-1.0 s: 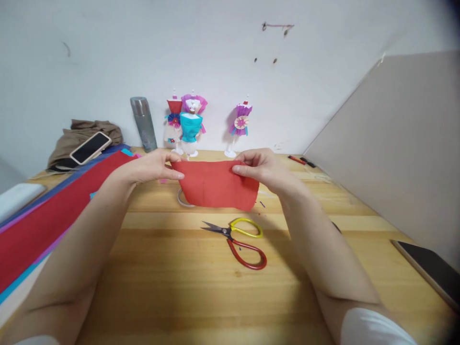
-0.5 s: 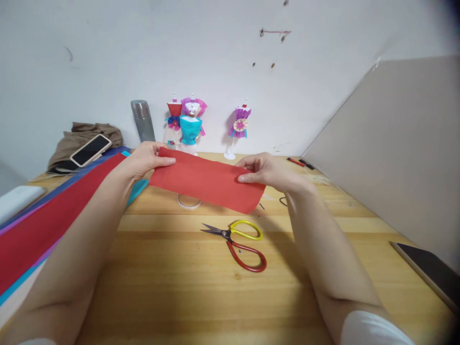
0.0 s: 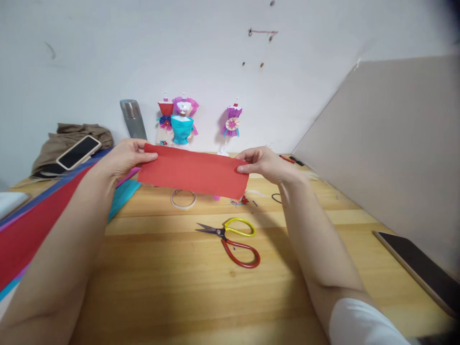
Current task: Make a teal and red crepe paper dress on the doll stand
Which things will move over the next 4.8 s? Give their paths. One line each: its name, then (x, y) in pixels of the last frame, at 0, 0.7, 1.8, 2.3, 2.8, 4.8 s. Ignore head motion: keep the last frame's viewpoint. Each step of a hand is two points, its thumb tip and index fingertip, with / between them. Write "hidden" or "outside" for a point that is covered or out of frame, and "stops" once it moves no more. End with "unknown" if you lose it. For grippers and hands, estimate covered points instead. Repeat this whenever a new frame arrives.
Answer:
red crepe paper piece: (195, 172) (196, 172) (196, 159) (198, 148) (205, 143) (230, 209)
left hand: (162, 159)/(159, 154) (162, 163)/(160, 155) (162, 151)/(162, 139) (156, 149)/(161, 140) (171, 149)/(168, 147) unknown
right hand: (234, 174)/(234, 166) (235, 169)/(238, 165) (240, 148)/(239, 143) (244, 147)/(249, 138) (251, 136)/(259, 143) (292, 141)/(261, 166)

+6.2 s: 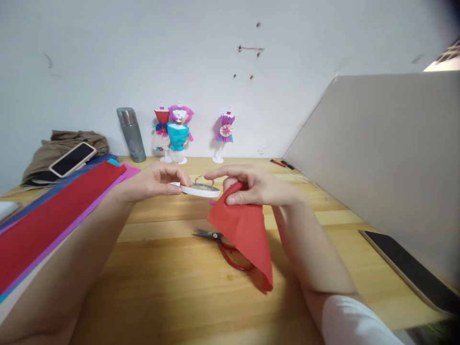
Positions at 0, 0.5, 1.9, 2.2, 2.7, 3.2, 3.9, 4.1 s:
red crepe paper piece: (243, 228) (232, 223) (218, 218) (222, 217) (221, 214) stops
white tape roll: (196, 190) (190, 176) (191, 167) (194, 171) (197, 174) stops
left hand: (185, 193)/(184, 190) (193, 182)/(187, 180) (196, 168)/(191, 181) (198, 178)/(188, 189) (196, 184)/(196, 191) (196, 187)/(199, 195) stops
right hand: (223, 204)/(204, 186) (214, 202)/(195, 165) (211, 183)/(213, 184) (210, 185)/(210, 188) (211, 189)/(211, 193) (214, 185)/(214, 187) (213, 183)/(217, 186) (210, 184)/(217, 187)

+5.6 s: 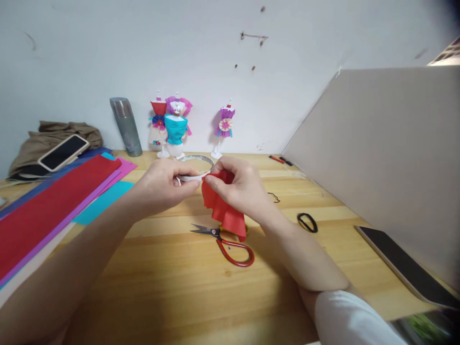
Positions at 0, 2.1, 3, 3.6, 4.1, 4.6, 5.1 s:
red crepe paper piece: (223, 206) (213, 208) (211, 210) (210, 212) (210, 212) (210, 211) (211, 205)
right hand: (207, 176)/(215, 181) (205, 176)/(211, 180) (204, 179)/(201, 183) (201, 180)/(198, 184) (200, 179)/(197, 181) (201, 176)/(195, 178) (205, 173)/(205, 178)

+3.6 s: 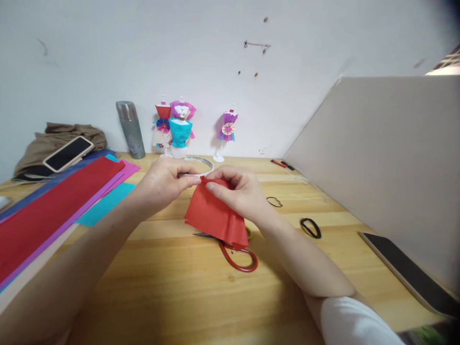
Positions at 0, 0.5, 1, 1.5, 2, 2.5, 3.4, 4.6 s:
right hand: (206, 183)/(204, 187) (206, 182)/(202, 184) (206, 179)/(200, 181) (210, 176)/(210, 181) (208, 177)/(213, 183) (204, 176)/(214, 184) (204, 183)/(206, 188) (201, 185)/(203, 186)

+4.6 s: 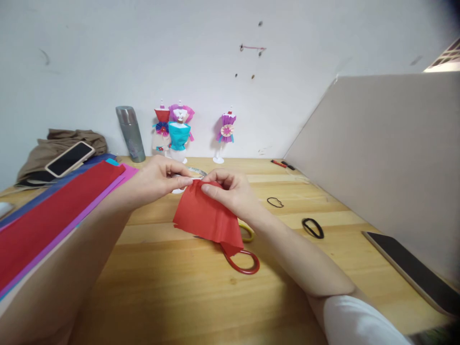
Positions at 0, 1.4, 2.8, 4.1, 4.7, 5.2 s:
right hand: (200, 187)/(202, 189) (203, 184)/(205, 185) (204, 182)/(205, 186) (205, 181)/(210, 183) stops

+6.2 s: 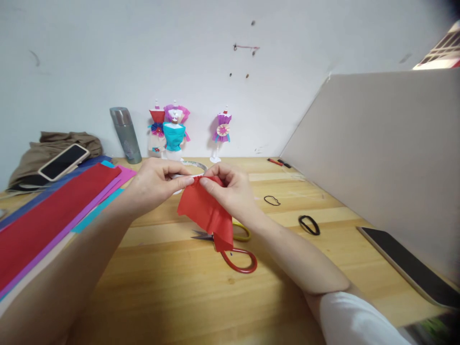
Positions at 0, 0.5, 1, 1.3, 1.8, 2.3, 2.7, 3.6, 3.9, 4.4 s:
left hand: (195, 178)/(193, 185) (195, 178)/(195, 184) (199, 179)/(192, 187) (192, 175)/(184, 184) (192, 175)/(187, 181) (189, 173)/(187, 181) (190, 172)/(186, 181) (190, 173)/(187, 179) (188, 173)/(186, 179) (189, 175)/(180, 186)
right hand: (200, 179)/(204, 183) (200, 177)/(210, 184) (196, 178)/(214, 184) (202, 175)/(212, 185) (197, 181)/(204, 188) (196, 179)/(200, 187) (196, 179)/(204, 188) (197, 179)/(198, 184) (196, 178)/(203, 185) (196, 178)/(203, 187)

